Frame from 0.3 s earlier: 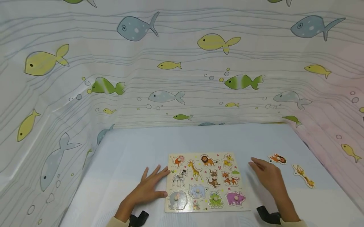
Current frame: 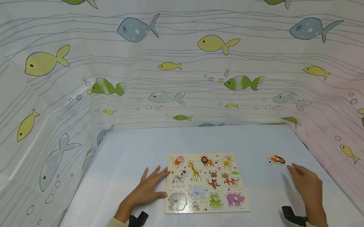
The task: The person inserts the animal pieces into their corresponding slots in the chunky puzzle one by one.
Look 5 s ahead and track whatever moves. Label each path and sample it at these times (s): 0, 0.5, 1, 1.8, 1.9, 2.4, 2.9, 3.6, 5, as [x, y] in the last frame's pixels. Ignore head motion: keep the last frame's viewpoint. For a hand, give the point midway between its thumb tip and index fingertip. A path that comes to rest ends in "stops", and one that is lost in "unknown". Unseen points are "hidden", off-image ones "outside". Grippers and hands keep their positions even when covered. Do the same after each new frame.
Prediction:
yellow giraffe puzzle piece: [302, 175] [302, 175] [300, 173] [297, 171] [293, 169] [261, 162] [234, 161] [208, 168] [195, 172]
right hand: [290, 166] [309, 172] [304, 178] [302, 169] [297, 167] [259, 159] [233, 155] [202, 165] [188, 172]

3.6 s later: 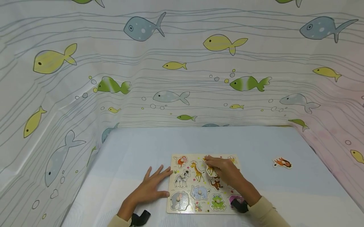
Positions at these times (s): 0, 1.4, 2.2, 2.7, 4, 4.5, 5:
yellow giraffe puzzle piece: [211, 169] [198, 173] stops
orange lion puzzle piece: [282, 163] [282, 163] [282, 163] [282, 163] [281, 163] [267, 156] [242, 154]
right hand: [205, 165] [191, 172] [219, 153] [285, 153] [282, 162] [266, 153] [240, 154]

